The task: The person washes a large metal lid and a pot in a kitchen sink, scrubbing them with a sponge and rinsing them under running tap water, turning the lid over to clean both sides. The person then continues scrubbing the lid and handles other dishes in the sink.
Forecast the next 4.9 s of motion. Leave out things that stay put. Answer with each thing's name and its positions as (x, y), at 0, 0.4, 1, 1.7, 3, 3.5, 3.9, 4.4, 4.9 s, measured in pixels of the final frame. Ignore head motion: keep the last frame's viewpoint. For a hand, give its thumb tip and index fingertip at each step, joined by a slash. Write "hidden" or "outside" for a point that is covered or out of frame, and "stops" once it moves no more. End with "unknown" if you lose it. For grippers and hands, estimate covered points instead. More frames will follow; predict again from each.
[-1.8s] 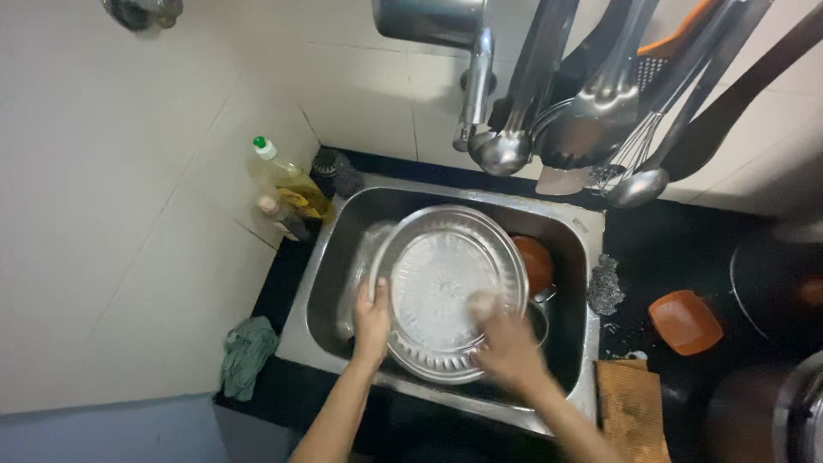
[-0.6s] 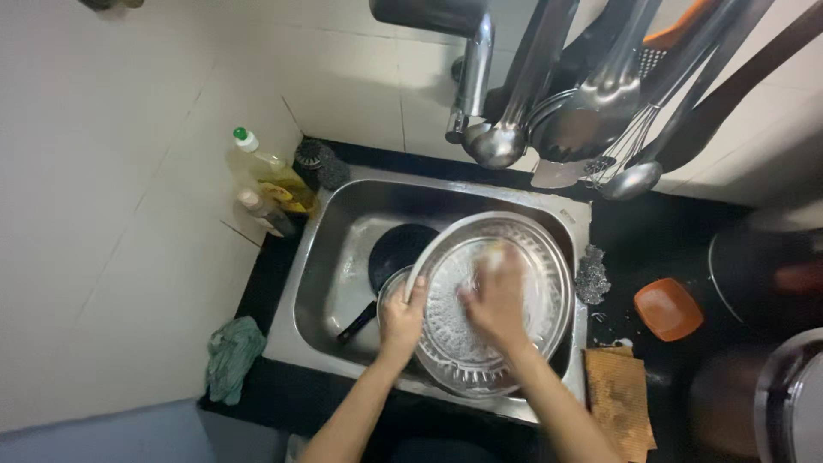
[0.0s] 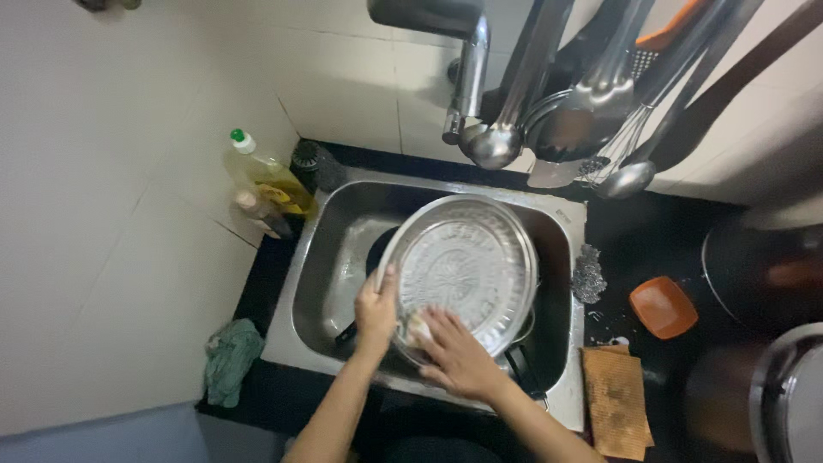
large round embossed steel lid: (458, 277) (494, 304) (450, 259) (443, 258) (441, 259) (452, 266) (458, 270) (455, 268) (455, 265)
yellow dish sponge: (419, 327) (462, 255) (429, 325) (433, 313) (440, 311) (437, 317) (435, 322) (435, 320) (447, 327)
left hand: (393, 268)/(398, 273) (420, 280)/(421, 282) (396, 279)/(418, 277) (398, 283)/(413, 279) (408, 280)/(390, 266) (403, 281)/(400, 281) (405, 284)/(408, 285) (408, 285)/(409, 279) (405, 278)/(413, 283)
right hand: (421, 363)/(415, 325) (433, 290)/(461, 252) (446, 346)/(428, 322) (432, 326)/(428, 309) (440, 328)/(436, 301) (436, 333)/(433, 306) (442, 339)/(433, 314) (442, 337)/(433, 313) (455, 348)/(439, 322)

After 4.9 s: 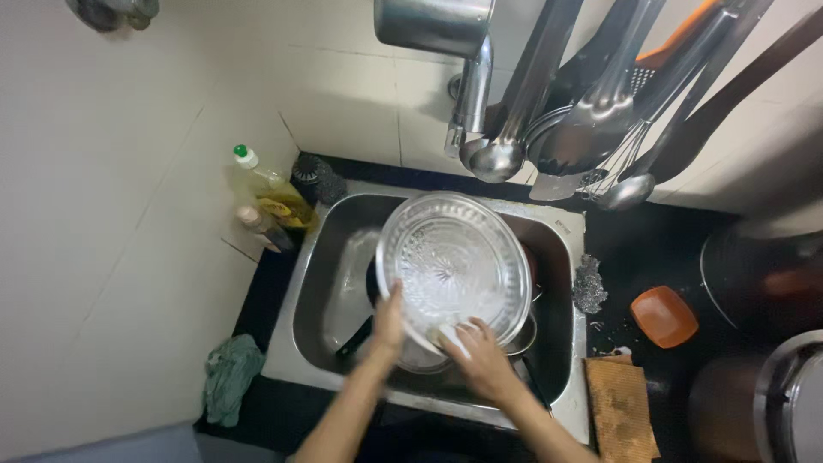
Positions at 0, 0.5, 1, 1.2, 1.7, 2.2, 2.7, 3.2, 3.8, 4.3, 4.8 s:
large round embossed steel lid: (453, 274) (441, 277) (442, 288) (450, 276) (451, 272) (490, 303) (484, 305) (495, 322) (459, 314) (451, 299) (443, 297)
yellow dish sponge: (446, 337) (467, 339) (480, 341) (443, 328) (431, 325) (441, 292) (447, 303) (476, 269) (479, 283) (481, 294) (492, 297)
left hand: (403, 288)/(411, 293) (395, 286)/(406, 288) (401, 296)/(408, 299) (407, 295)/(409, 286) (403, 296)/(423, 304) (424, 310)/(434, 309) (423, 317)/(428, 299) (437, 325)/(438, 304) (428, 329)/(423, 301) (403, 286)/(427, 286) (390, 287)/(414, 283)
right hand: (455, 358)/(438, 333) (475, 355)/(457, 337) (487, 355)/(466, 337) (440, 344)/(435, 316) (430, 358)/(425, 322) (423, 329)/(428, 296) (434, 343)/(442, 302) (441, 292)/(455, 267) (520, 344)/(505, 327) (468, 310)/(471, 290) (468, 309)/(480, 279)

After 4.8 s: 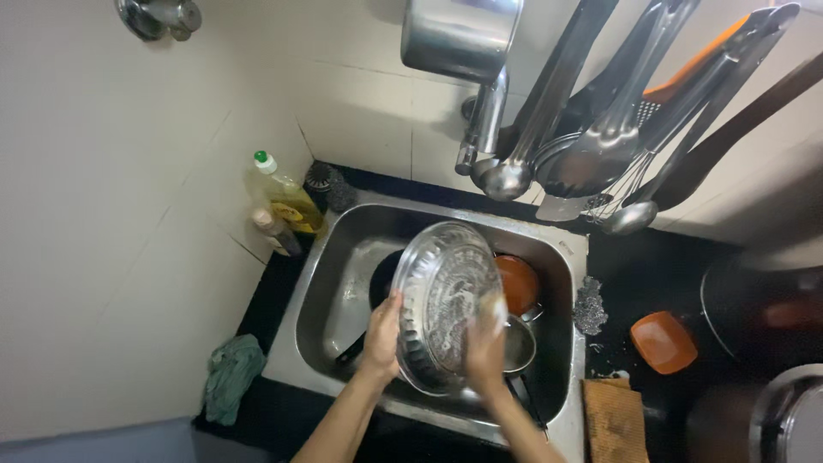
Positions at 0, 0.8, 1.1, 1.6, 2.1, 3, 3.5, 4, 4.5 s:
large round embossed steel lid: (447, 306) (473, 325) (475, 326) (453, 327) (458, 321) (454, 327) (454, 324) (453, 326) (454, 331)
yellow dish sponge: (495, 309) (512, 261) (501, 265) (496, 280) (531, 270) (514, 275) (511, 265) (506, 271) (457, 295)
left hand: (396, 295)/(420, 291) (439, 311)/(458, 324) (431, 329)/(445, 338) (404, 286)/(414, 304) (393, 300)/(410, 325) (374, 302)/(416, 311) (389, 289)/(407, 318) (394, 297)/(403, 314) (390, 290)/(413, 318)
right hand: (471, 320)/(484, 290) (503, 275)/(516, 250) (491, 272)/(504, 247) (479, 286)/(493, 266) (515, 271)/(513, 260) (490, 281)/(497, 268) (492, 266)/(500, 257) (495, 267)/(498, 268) (458, 298)/(463, 281)

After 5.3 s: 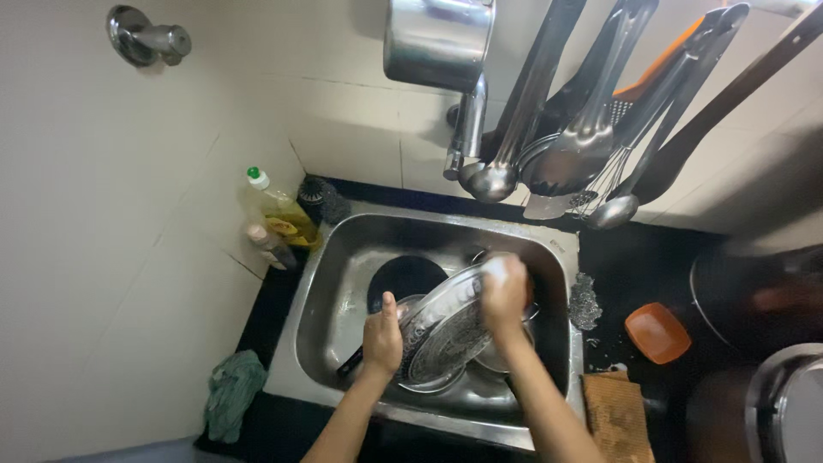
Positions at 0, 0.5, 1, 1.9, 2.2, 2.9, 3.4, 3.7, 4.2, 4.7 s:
large round embossed steel lid: (447, 323) (443, 327) (462, 327) (442, 315) (436, 308) (458, 320) (457, 322) (444, 323) (440, 275) (442, 273)
yellow dish sponge: (494, 269) (474, 283) (425, 309) (515, 292) (414, 337) (529, 273) (580, 312) (605, 344) stops
chrome tap handle: (453, 165) (453, 165) (453, 165) (453, 165) (453, 165) (453, 165) (453, 165) (453, 165) (452, 147) (453, 162)
left hand: (386, 294)/(402, 326) (394, 301)/(404, 311) (390, 297)/(405, 331) (376, 298)/(394, 309) (383, 297)/(392, 330) (406, 306)/(419, 325) (432, 306)/(427, 325) (436, 289)/(415, 303) (466, 157)/(438, 171) (459, 161)/(441, 181)
right hand: (481, 270)/(483, 261) (465, 289)/(470, 275) (435, 305)/(436, 288) (511, 285)/(507, 274) (409, 331)/(417, 291) (519, 271)/(515, 268) (573, 308)/(582, 295) (474, 287)/(472, 274) (450, 248)/(450, 242) (452, 242)/(452, 235)

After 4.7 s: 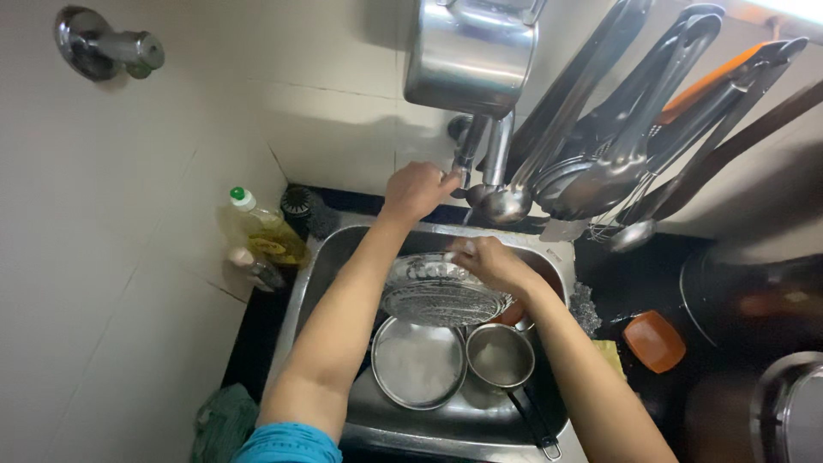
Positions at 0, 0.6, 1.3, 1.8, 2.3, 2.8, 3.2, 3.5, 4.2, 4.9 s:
large round embossed steel lid: (444, 291) (436, 292) (440, 313) (430, 329) (433, 321) (428, 322) (439, 317) (425, 309) (435, 310) (443, 307)
left hand: (462, 172)/(440, 192) (462, 206)/(436, 234) (449, 276)/(449, 268) (436, 299)/(439, 292) (430, 274)/(428, 294) (430, 265)/(422, 283) (413, 261)/(404, 284) (396, 245)/(398, 277) (426, 257)/(417, 280) (410, 247)/(410, 268)
right hand: (454, 258)/(452, 250) (443, 269)/(443, 264) (423, 256)/(436, 254) (433, 263)/(444, 258) (428, 287)/(443, 280) (430, 288)/(438, 278) (442, 278)/(447, 275) (452, 271)/(456, 271) (441, 279)/(449, 277) (460, 268)/(459, 268)

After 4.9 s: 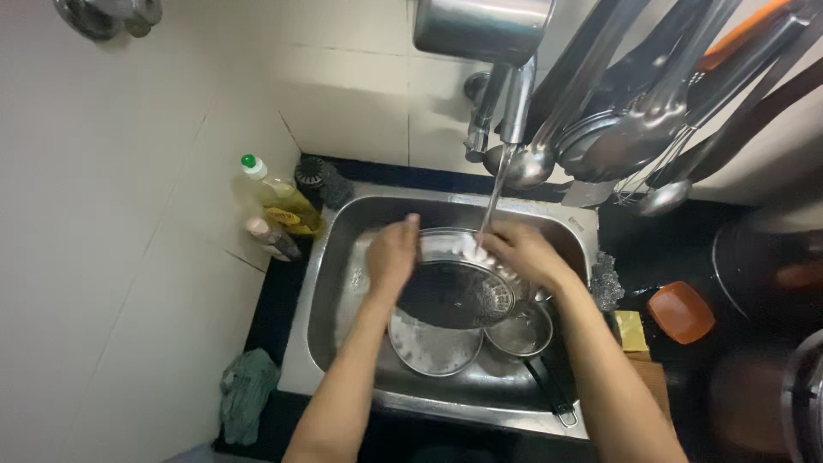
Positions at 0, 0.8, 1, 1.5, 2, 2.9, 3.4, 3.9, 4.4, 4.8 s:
large round embossed steel lid: (457, 279) (456, 274) (462, 284) (461, 286) (501, 290) (473, 296) (472, 291) (464, 278) (494, 309) (483, 285)
left hand: (423, 218)/(423, 240) (420, 214)/(423, 241) (452, 225)/(442, 246) (462, 223)/(452, 245) (483, 248)/(474, 231) (417, 258)/(419, 258) (444, 281)/(426, 252) (423, 276)/(415, 257) (435, 283)/(448, 276) (426, 265)/(422, 249)
right hand: (474, 239)/(474, 239) (489, 243)/(491, 247) (468, 247)/(472, 245) (467, 258)/(470, 251) (475, 295)/(479, 283) (428, 323)/(419, 306) (445, 339)/(441, 305) (439, 354)/(436, 314) (436, 284)/(448, 248) (486, 298)/(488, 261)

